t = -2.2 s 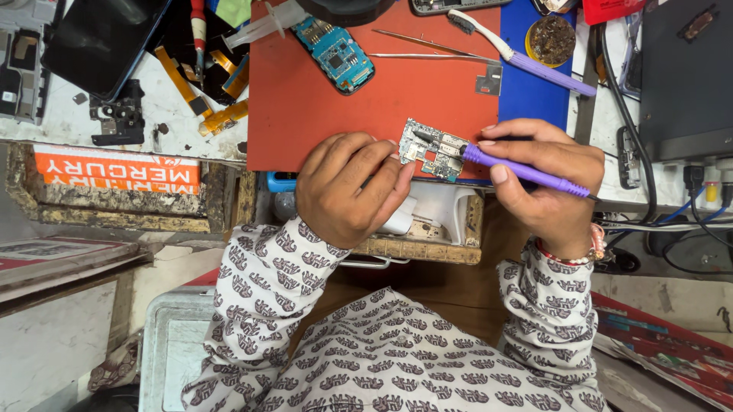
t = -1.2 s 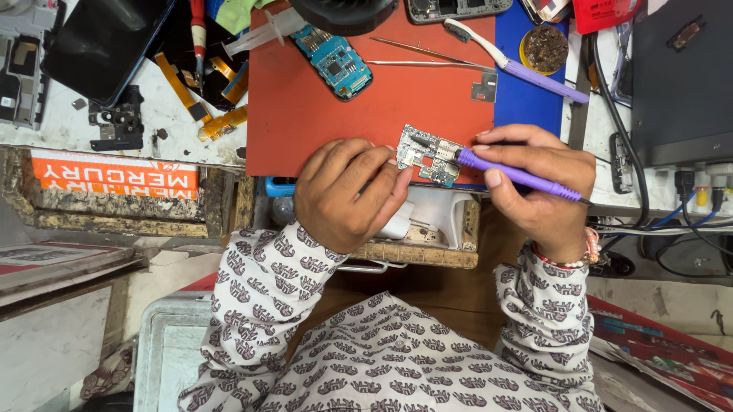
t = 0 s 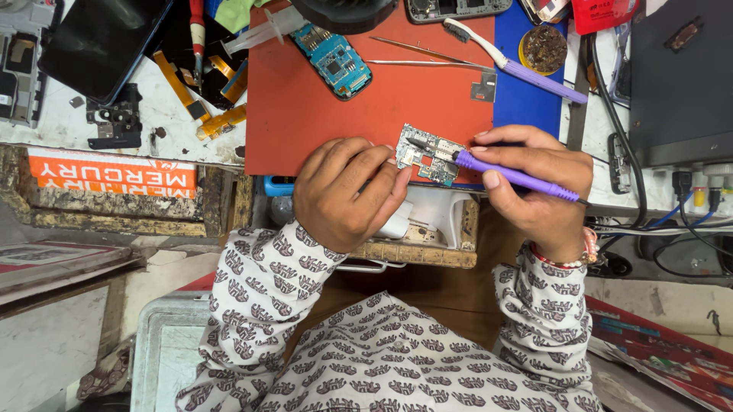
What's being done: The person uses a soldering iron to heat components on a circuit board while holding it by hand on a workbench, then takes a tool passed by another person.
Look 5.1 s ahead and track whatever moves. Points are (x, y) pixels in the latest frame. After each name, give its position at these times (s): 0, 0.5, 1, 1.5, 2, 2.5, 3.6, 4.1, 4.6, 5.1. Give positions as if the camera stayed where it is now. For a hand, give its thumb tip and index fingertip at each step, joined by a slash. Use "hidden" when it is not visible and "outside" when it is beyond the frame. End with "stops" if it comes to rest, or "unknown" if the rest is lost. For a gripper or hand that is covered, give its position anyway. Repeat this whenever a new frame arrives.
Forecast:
purple soldering iron: (507, 174) (506, 175) (509, 174) (510, 171) (512, 173) (517, 174) (540, 169) (541, 169) (538, 167) (527, 167)
blue-handled tool with metal shaft: (279, 187) (279, 187) (279, 187) (279, 187) (279, 187) (279, 187) (348, 179) (341, 194) (352, 262) (616, 342)
left hand: (409, 172)/(390, 166) (409, 172)/(391, 166) (408, 172)/(391, 166) (408, 173)/(392, 167) (409, 173)/(394, 168) (411, 173)/(397, 164) (300, 192)/(308, 177) (303, 202)/(303, 189) (314, 272)/(316, 226) (414, 260)/(424, 217)
right hand: (484, 168)/(483, 146) (484, 170)/(481, 146) (485, 169)/(483, 146) (485, 166)/(485, 144) (490, 168)/(487, 147) (493, 170)/(491, 147) (524, 165)/(521, 147) (520, 163)/(518, 149) (522, 162)/(515, 148) (509, 162)/(505, 147)

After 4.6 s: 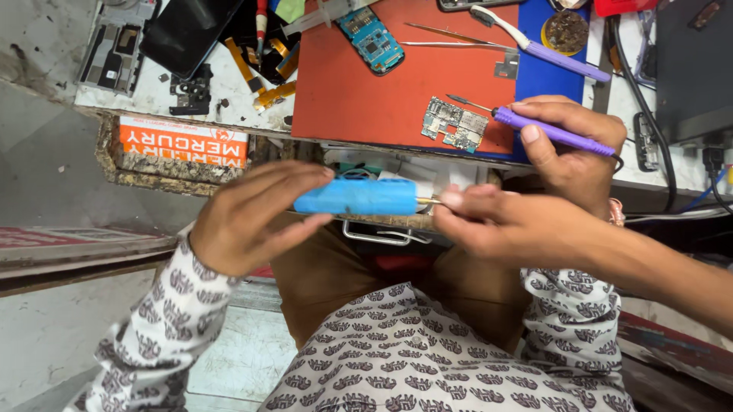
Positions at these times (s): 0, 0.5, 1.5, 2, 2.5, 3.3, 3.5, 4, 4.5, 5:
purple soldering iron: (543, 129) (532, 131) (526, 135) (531, 131) (528, 129) (524, 136) (523, 135) (522, 136) (525, 136) (530, 142)
blue-handled tool with metal shaft: (357, 197) (614, 273) hidden hidden hidden hidden hidden hidden hidden hidden
left hand: (329, 222)/(329, 174) (419, 210)/(425, 165) (406, 150)/(411, 121) (404, 149)/(412, 120) (401, 146)/(410, 120) (397, 146)/(407, 118) (396, 147)/(406, 118) (395, 147)/(406, 118) (395, 146)/(407, 118) (391, 159)/(405, 129)
right hand: (526, 126)/(520, 114) (514, 127)/(511, 113) (506, 131)/(502, 112) (509, 130)/(505, 111) (507, 130)/(502, 109) (503, 133)/(499, 113) (503, 134)/(498, 113) (501, 134)/(497, 112) (503, 132)/(500, 112) (512, 136)/(507, 122)

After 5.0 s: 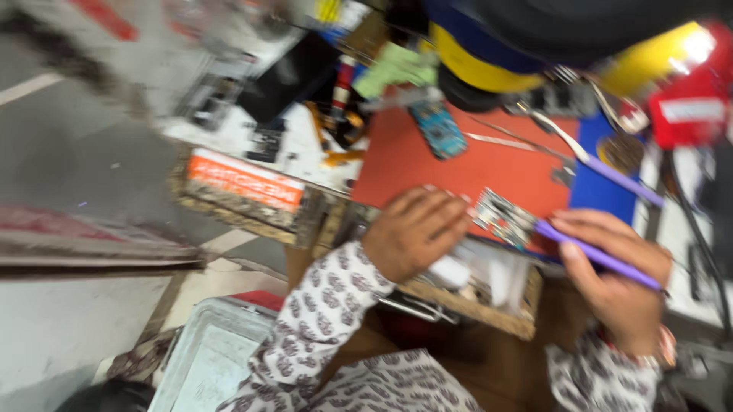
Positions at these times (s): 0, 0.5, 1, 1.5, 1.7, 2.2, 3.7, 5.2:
purple soldering iron: (584, 248) (589, 247) (578, 243) (573, 239) stops
right hand: (566, 239)/(563, 226) (568, 239)/(564, 225) (558, 236)/(555, 220) (553, 234)/(553, 215) stops

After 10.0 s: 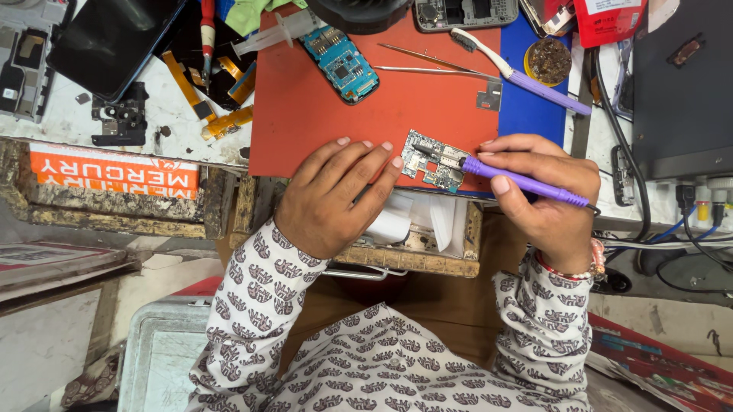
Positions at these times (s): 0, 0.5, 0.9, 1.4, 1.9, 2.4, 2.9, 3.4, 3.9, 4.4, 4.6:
purple soldering iron: (514, 180) (515, 181) (516, 175) (515, 179) (513, 179) (512, 176) (506, 171) (501, 179) (502, 181) (501, 189) (500, 191)
left hand: (378, 187)/(394, 159) (378, 187)/(393, 159) (379, 188)/(394, 161) (378, 187)/(393, 159) (377, 186)/(393, 158) (378, 184)/(391, 158) (378, 186)/(393, 155) (367, 189)/(382, 160) (358, 190)/(373, 159) (350, 188)/(364, 159) (349, 187)/(361, 159)
right hand: (494, 175)/(491, 154) (493, 174)/(491, 153) (494, 170)/(491, 152) (494, 171)/(490, 151) (492, 171)/(490, 152) (490, 171)/(486, 149) (488, 173)/(479, 153) (483, 185)/(475, 166) (484, 188)/(476, 168) (485, 200)/(475, 177) (482, 203)/(472, 180)

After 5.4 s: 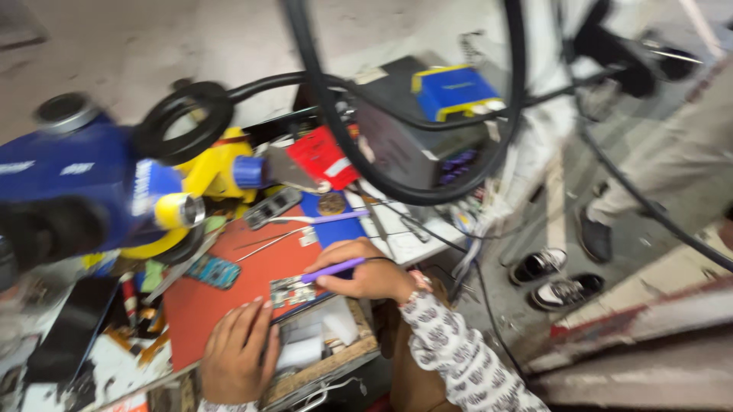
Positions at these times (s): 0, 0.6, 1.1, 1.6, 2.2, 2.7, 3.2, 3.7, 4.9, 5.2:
right hand: (321, 282)/(309, 275) (336, 274)/(323, 266) (328, 271)/(316, 263) (327, 268)/(317, 258) stops

